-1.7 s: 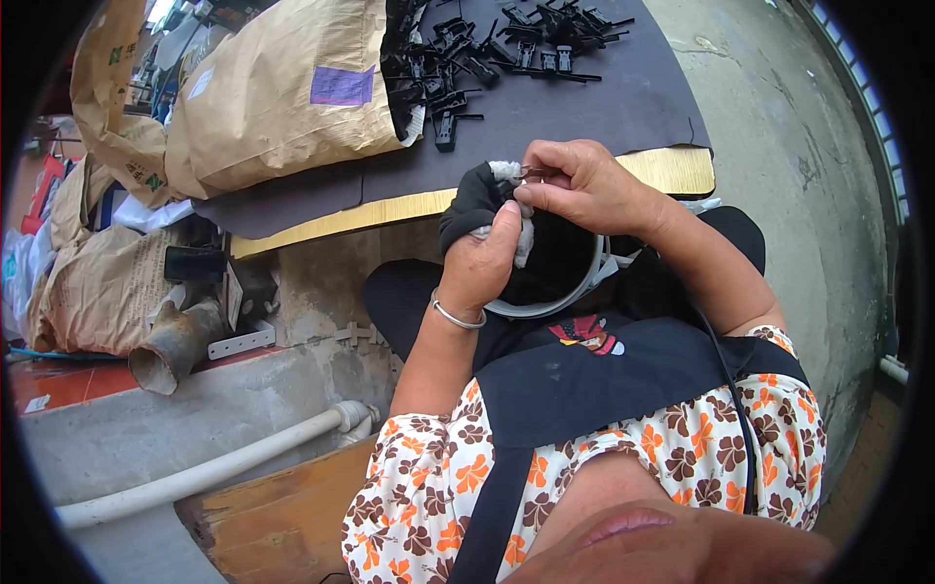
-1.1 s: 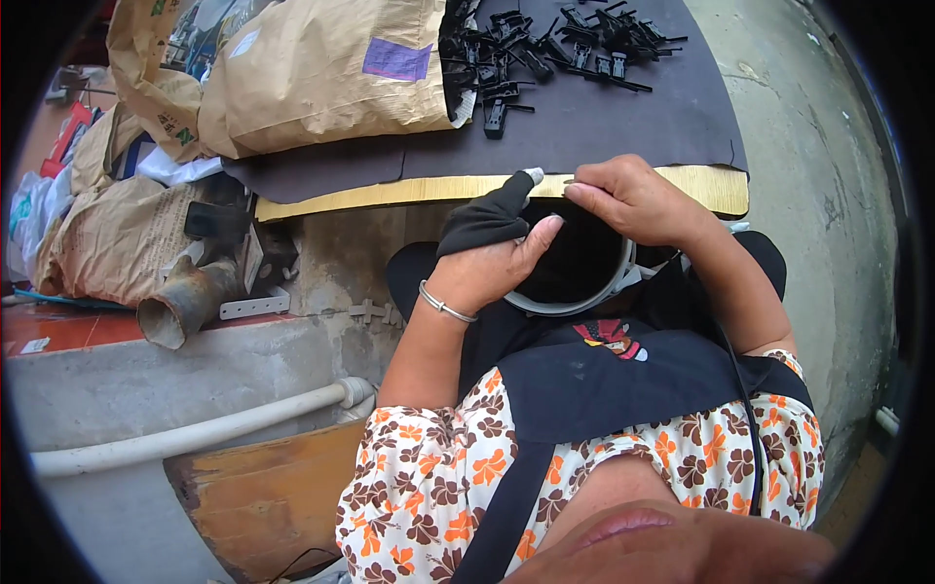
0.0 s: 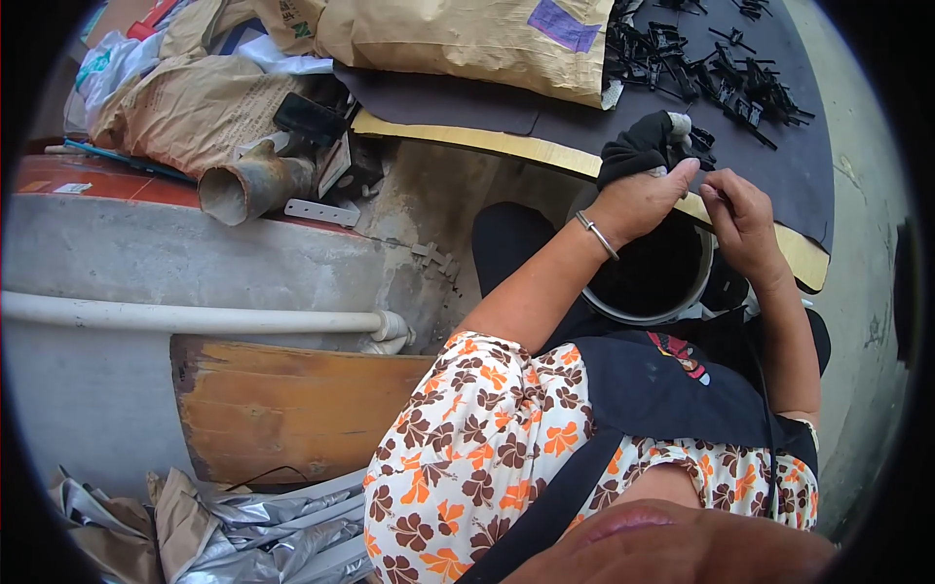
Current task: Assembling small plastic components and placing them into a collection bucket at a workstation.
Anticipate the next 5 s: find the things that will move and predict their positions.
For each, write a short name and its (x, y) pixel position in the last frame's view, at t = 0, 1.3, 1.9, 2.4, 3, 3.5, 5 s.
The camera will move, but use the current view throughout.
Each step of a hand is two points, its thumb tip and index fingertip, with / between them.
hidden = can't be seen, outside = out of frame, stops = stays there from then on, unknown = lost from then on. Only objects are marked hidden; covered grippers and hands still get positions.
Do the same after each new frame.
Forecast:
black plastic clip part: (697, 145) (686, 199) (675, 184) (677, 191) hidden hidden hidden
black plastic clip part: (698, 134) (698, 134) (698, 134) (698, 134) (701, 138) (689, 136) (676, 169)
left hand: (692, 169)/(682, 131) (691, 207)/(697, 169) (669, 197)/(677, 172) (677, 197)/(687, 182) (683, 133)/(701, 118) (688, 151)/(688, 123) (680, 187)/(680, 153)
right hand: (705, 189)/(707, 186) (689, 192)/(688, 208) (691, 206)/(693, 204) (686, 195)/(690, 206) (706, 184)/(719, 195) (691, 195)/(702, 187) (705, 184)/(701, 182)

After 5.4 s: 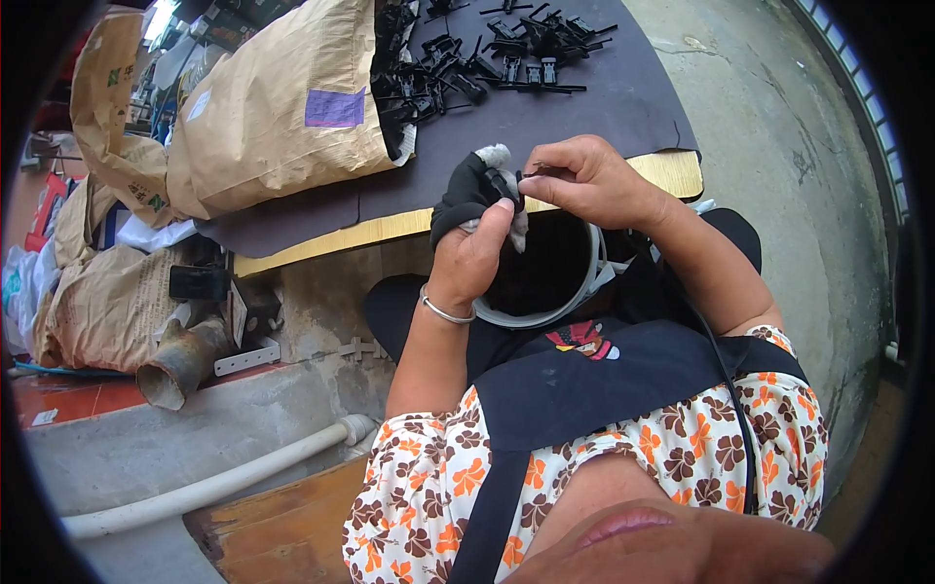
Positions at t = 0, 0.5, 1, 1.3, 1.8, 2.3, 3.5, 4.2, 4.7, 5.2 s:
small metal trimming blade: (529, 175) hidden hidden hidden hidden (614, 43) (528, 270) (525, 250) (533, 247) (541, 244)
black plastic clip part: (549, 70) (549, 70) (549, 70) (547, 78) (551, 115) (527, 148) hidden (508, 265) (510, 275) (485, 250)
left hand: (500, 195)/(503, 163) (513, 195)/(522, 180) (524, 208)/(523, 182) (499, 196)/(488, 170) (511, 172)/(499, 142) (535, 161)/(528, 135) (519, 232)/(518, 214) (525, 268)/(519, 223) (527, 263)/(519, 227) (501, 248)/(496, 210)
right hand: (525, 189)/(532, 189) (520, 184)/(535, 192) (530, 172)/(549, 170) (574, 103)/(574, 92) (578, 129)/(584, 124) (607, 51)/(613, 52) (521, 282)/(522, 264) (531, 264)/(545, 265) (520, 247)/(531, 264) (541, 254)/(538, 246)

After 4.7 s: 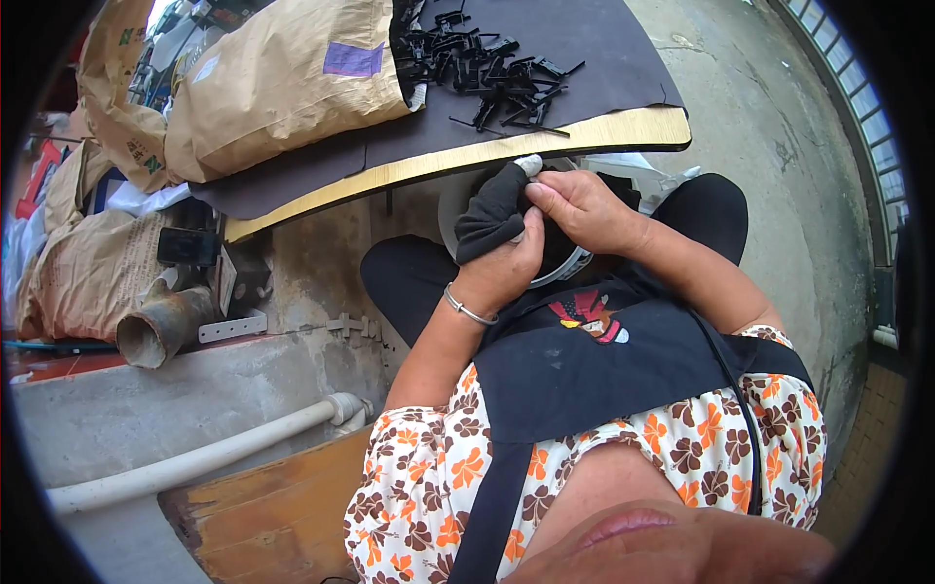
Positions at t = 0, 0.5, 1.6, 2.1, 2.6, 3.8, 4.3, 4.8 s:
small metal trimming blade: (542, 185) (548, 185) (555, 136) (542, 154) (527, 175) (550, 183) (542, 194) (548, 149)
black plastic clip part: (524, 201) (501, 177) hidden hidden hidden hidden hidden hidden
black plastic clip part: (539, 112) (539, 112) (545, 120) (508, 163) (515, 180) (490, 174) (516, 192) hidden
left hand: (535, 204)/(528, 169) (511, 186)/(506, 153) (519, 188)/(518, 170) (512, 171)/(514, 149) (523, 196)/(517, 170) (516, 183)/(507, 150) (531, 201)/(534, 180) (535, 207)/(529, 183)
right hand: (529, 188)/(537, 209) (548, 194)/(545, 188) (560, 140)/(570, 132) (545, 205)/(561, 185) (532, 183)/(544, 189) (553, 192)/(549, 185) (543, 196)/(562, 201) (544, 158)/(559, 158)

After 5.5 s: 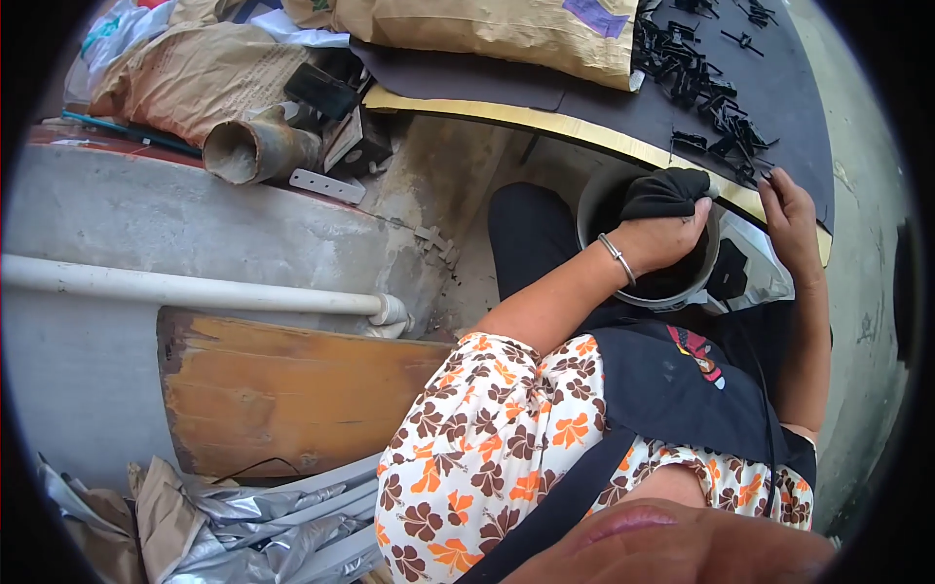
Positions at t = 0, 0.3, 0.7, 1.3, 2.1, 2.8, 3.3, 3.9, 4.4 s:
small metal trimming blade: (764, 175) (754, 192) hidden hidden hidden (714, 219) (705, 190) (694, 160) hidden
black plastic clip part: (742, 165) (712, 203) (717, 194) (693, 222) (692, 214) (691, 207) (685, 216) hidden hidden
black plastic clip part: (688, 142) (688, 142) (688, 142) (688, 142) (688, 142) (688, 142) (688, 142) (681, 139) (683, 182)
left hand: (705, 202)/(704, 196) (676, 206)/(678, 202) (667, 179)/(663, 154) (702, 237)/(712, 229) (692, 225)/(702, 198) (688, 212)/(695, 188) (683, 227)/(694, 206) (662, 199)/(663, 187) (670, 199)/(680, 161)
right hand: (758, 180)/(768, 194) (743, 199)/(753, 214) (731, 222)/(741, 223) (695, 246)/(706, 241) (700, 210)/(692, 231) (714, 225)/(712, 223) (695, 220)/(698, 238) (695, 168)/(703, 150) (691, 198)/(685, 168)

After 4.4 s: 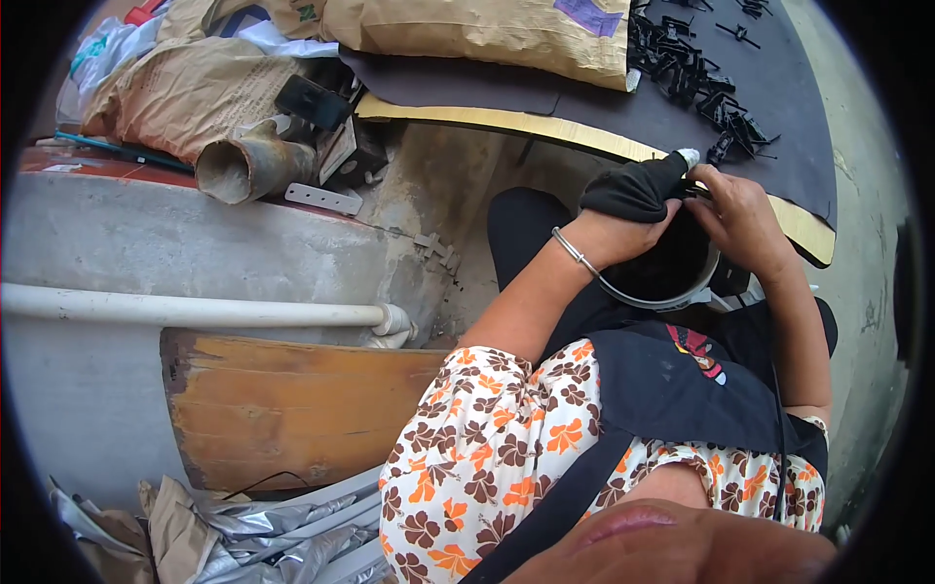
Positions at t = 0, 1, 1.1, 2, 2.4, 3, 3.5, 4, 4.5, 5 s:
small metal trimming blade: hidden hidden hidden (701, 205) (711, 192) (725, 173) (725, 198) (702, 231) (697, 225) (693, 220)
black plastic clip part: (719, 149) (719, 149) (719, 149) (719, 149) (719, 149) (725, 165) (707, 224) (696, 218) (687, 200) (679, 191)
left hand: (675, 202)/(686, 163) (693, 210)/(701, 182) (691, 210)/(698, 183) (682, 221)/(692, 206) (674, 221)/(684, 204) (676, 197)/(676, 179) (706, 210)/(718, 203) (702, 203)/(712, 180) (688, 218)/(693, 189) (678, 214)/(687, 188)
right hand: (697, 201)/(690, 170) (701, 199)/(697, 212) (697, 197)/(688, 210) (696, 219)/(707, 225) (683, 208)/(688, 223) (716, 171)/(718, 152) (714, 198)/(702, 195) (681, 260)/(693, 188) (702, 191)/(707, 192) (679, 200)/(682, 214)

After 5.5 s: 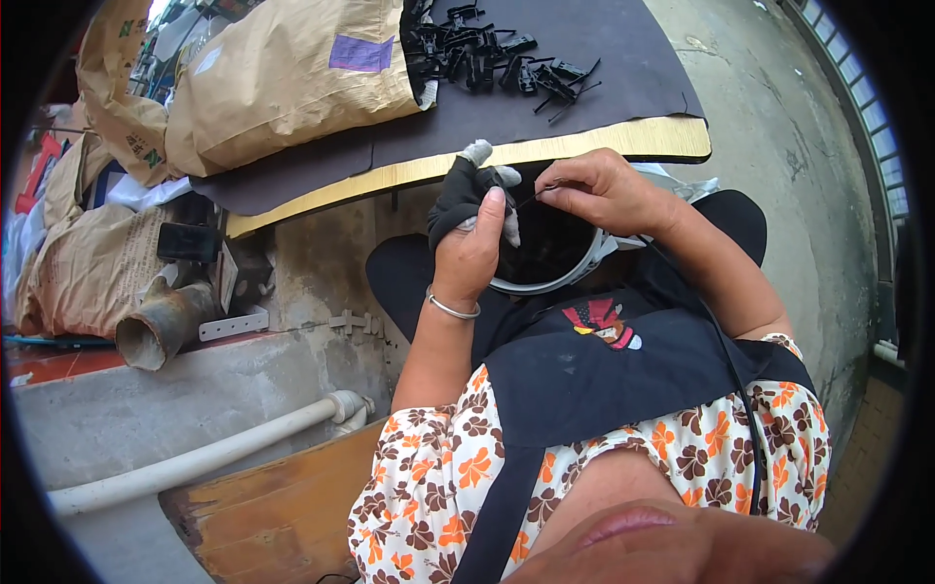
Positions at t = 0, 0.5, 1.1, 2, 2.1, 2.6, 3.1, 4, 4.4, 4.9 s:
small metal trimming blade: (538, 194) (561, 155) (586, 112) (551, 177) (558, 151) (536, 165) hidden hidden hidden (547, 219)
black plastic clip part: (492, 180) (514, 193) hidden hidden hidden hidden hidden hidden hidden hidden
black plastic clip part: (567, 72) (567, 72) (567, 72) (529, 172) (540, 190) (523, 182) (507, 174) (519, 188) (524, 202) (529, 216)
left hand: (500, 190)/(494, 155) (521, 208)/(530, 191) (530, 203)/(529, 179) (543, 190)/(531, 150) (551, 202)/(543, 157) (537, 185)/(529, 152) (527, 187)/(516, 155) (523, 197)/(531, 180) (532, 200)/(533, 184) (480, 180)/(473, 161)
right hand: (548, 201)/(540, 194) (533, 195)/(551, 204) (579, 116)/(586, 106) (550, 191)/(559, 178) (536, 182)/(551, 165) (535, 177)/(547, 186) (542, 186)/(539, 179) (531, 187)/(552, 203) (525, 189)/(539, 201) (543, 241)/(556, 224)

